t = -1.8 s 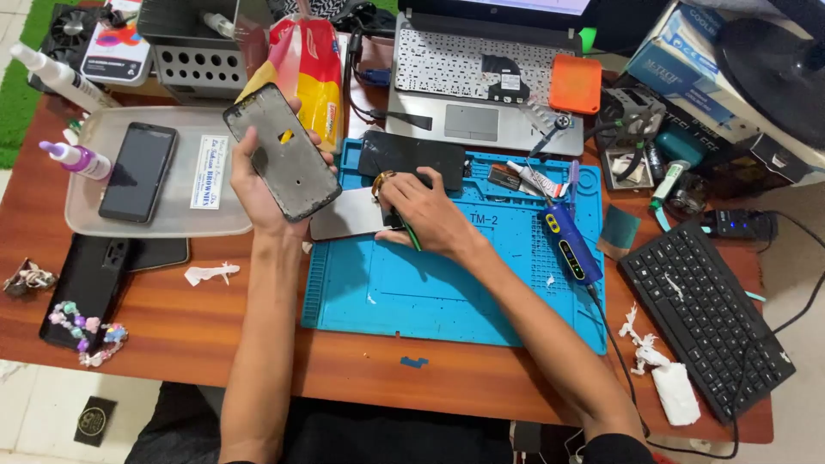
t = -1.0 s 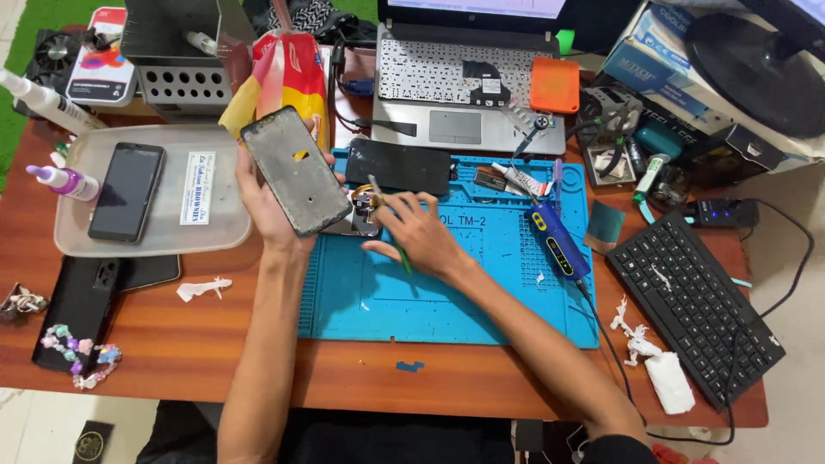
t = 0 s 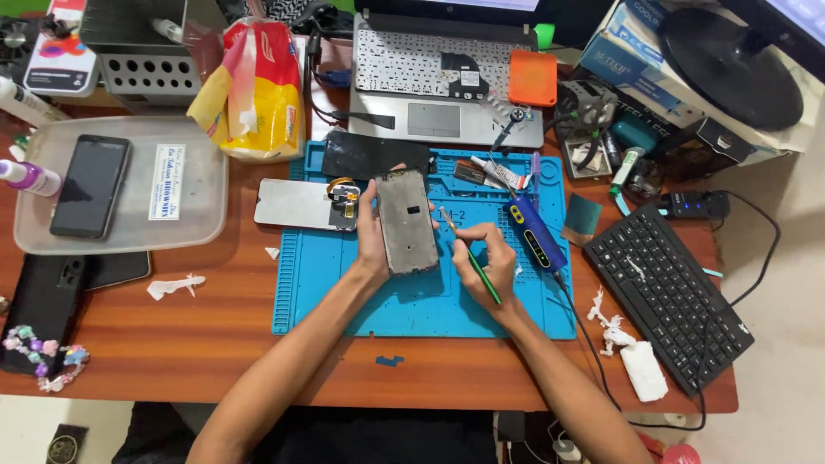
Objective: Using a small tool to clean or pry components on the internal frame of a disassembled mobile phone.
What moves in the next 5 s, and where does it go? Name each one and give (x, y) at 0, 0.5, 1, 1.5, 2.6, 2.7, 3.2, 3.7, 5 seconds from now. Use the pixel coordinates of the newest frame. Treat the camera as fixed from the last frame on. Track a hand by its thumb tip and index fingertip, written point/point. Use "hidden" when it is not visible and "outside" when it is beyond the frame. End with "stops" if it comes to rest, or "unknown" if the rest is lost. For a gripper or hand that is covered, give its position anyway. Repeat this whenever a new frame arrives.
grey metal phone frame: (406, 222) (406, 232) (409, 232) (408, 233) (418, 249) (418, 252) (421, 259) (424, 260) (417, 266)
green-handled scraping tool: (472, 259) (456, 270) (453, 270) (449, 268) (481, 246) (484, 243) (485, 238) (486, 236) (480, 240)
left hand: (371, 182)/(410, 168) (369, 185)/(404, 177) (367, 189)/(408, 174) (364, 188)/(407, 173) (396, 189)/(450, 195) (401, 188)/(452, 194) (419, 202)/(461, 205) (421, 203)/(464, 207) (430, 209)/(463, 211)
right hand: (458, 239)/(459, 237) (438, 247)/(438, 246) (438, 246)/(442, 248) (436, 247)/(437, 250) (468, 228)/(454, 218) (471, 222)/(460, 212) (461, 217)/(463, 218) (470, 214)/(466, 223) (455, 222)/(452, 227)

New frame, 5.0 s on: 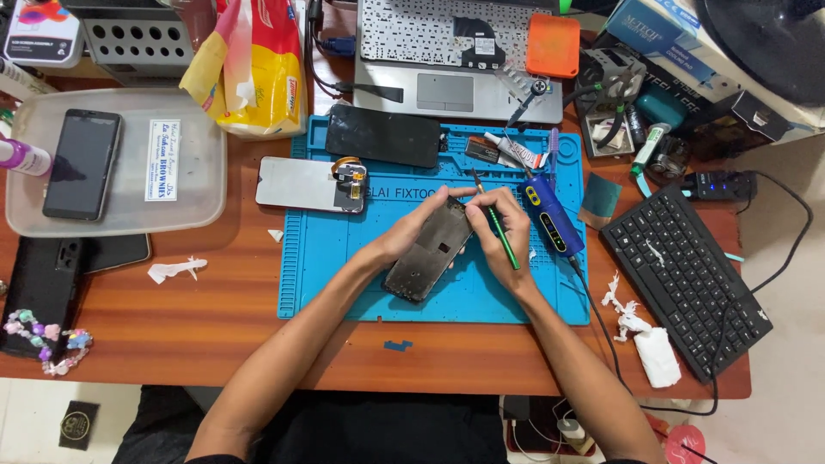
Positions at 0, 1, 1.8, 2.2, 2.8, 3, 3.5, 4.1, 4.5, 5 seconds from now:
grey metal phone frame: (429, 250) (429, 251) (431, 254) (428, 248) (423, 247) (423, 248) (429, 253) (429, 241) (423, 234) (420, 233)
green-handled scraping tool: (496, 223) (495, 223) (499, 222) (498, 220) (486, 239) (479, 243) (490, 227) (499, 219) stops
left hand: (445, 190)/(479, 192) (450, 189)/(477, 185) (471, 194)/(484, 195) (449, 187)/(475, 192) (438, 184)/(474, 190) (438, 182)/(475, 188) (477, 184)/(472, 178) (430, 175)/(468, 182) (411, 163)/(464, 177) (412, 165)/(464, 178)
right hand: (470, 203)/(466, 209) (467, 205)/(466, 212) (469, 209)/(467, 216) (477, 202)/(466, 202) (465, 209)/(461, 202) (459, 211)/(458, 205) (465, 203)/(465, 205) (477, 195)/(479, 201) (478, 191)/(486, 204) (492, 192)/(477, 193)

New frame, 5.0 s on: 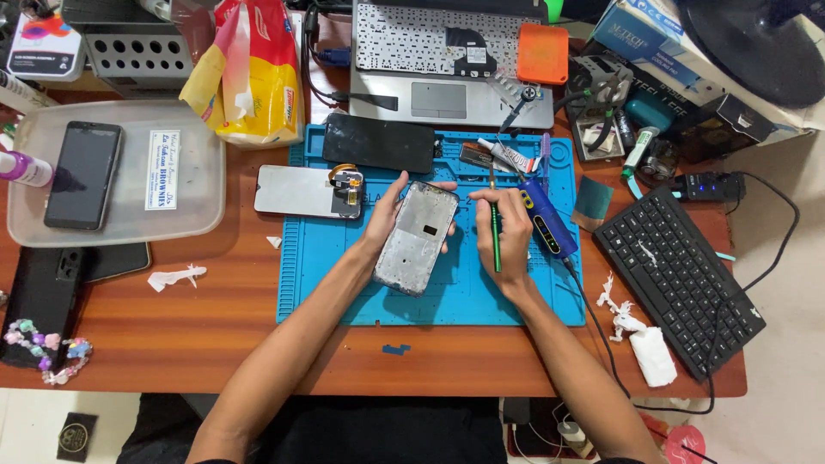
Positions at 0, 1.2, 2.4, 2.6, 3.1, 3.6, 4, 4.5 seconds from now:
grey metal phone frame: (416, 237) (427, 255) (424, 246) (423, 245) (419, 240) (421, 240) (418, 235) (418, 234)
green-handled scraping tool: (495, 220) (498, 230) (493, 222) (494, 223) (497, 235) (496, 235) (495, 248) (491, 250)
left hand: (407, 171)/(458, 183) (448, 205)/(476, 203) (435, 195)/(467, 190) (431, 189)/(469, 189) (420, 178)/(469, 195) (422, 176)/(467, 210) (412, 175)/(460, 209) (414, 176)/(462, 207)
right hand: (486, 196)/(471, 197) (461, 210)/(470, 230) (467, 206)/(460, 214) (469, 202)/(460, 212) (478, 211)/(483, 203) (486, 205)/(484, 194) (473, 223)/(474, 222) (468, 224)/(466, 223)

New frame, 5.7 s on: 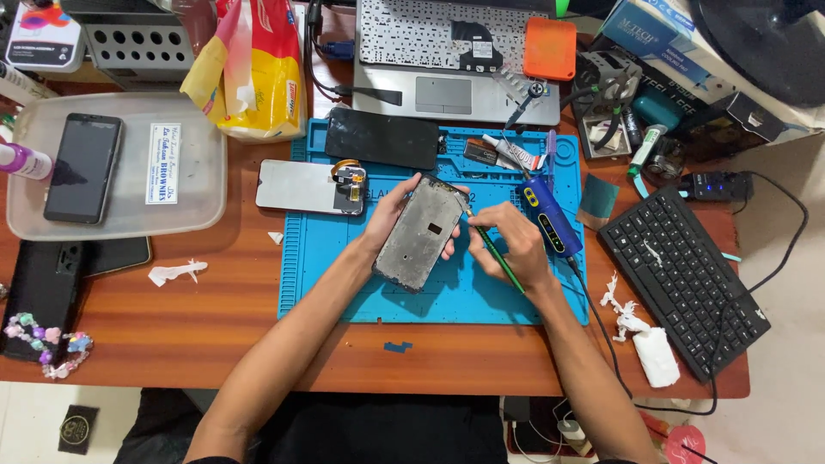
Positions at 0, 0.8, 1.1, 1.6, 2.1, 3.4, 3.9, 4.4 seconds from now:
green-handled scraping tool: (491, 247) (497, 242) (497, 240) (493, 237) (522, 227) (508, 220) stops
left hand: (418, 171)/(463, 214) (420, 175)/(463, 215) (423, 175)/(461, 222) (423, 178)/(456, 235) (422, 172)/(460, 236) (424, 179)/(459, 236) (421, 173)/(460, 227) (421, 173)/(461, 227)
right hand: (475, 227)/(466, 223) (471, 219)/(474, 218) (471, 219)/(474, 220) (465, 217)/(467, 217) (487, 207)/(485, 198) (474, 203)/(468, 199) (485, 203)/(482, 198) (481, 203)/(487, 207)

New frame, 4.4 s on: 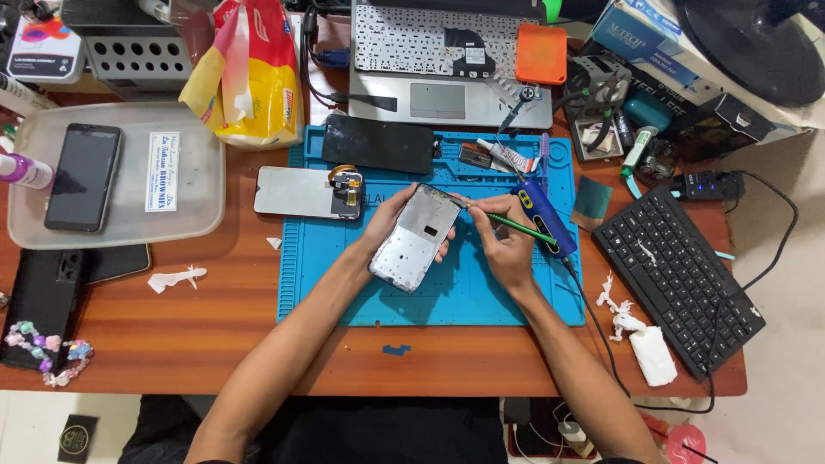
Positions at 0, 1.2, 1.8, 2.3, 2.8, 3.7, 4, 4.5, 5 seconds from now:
green-handled scraping tool: (508, 222) (505, 219) (496, 219) (495, 219) (496, 215) (501, 216) (495, 215) (491, 214) (503, 216)

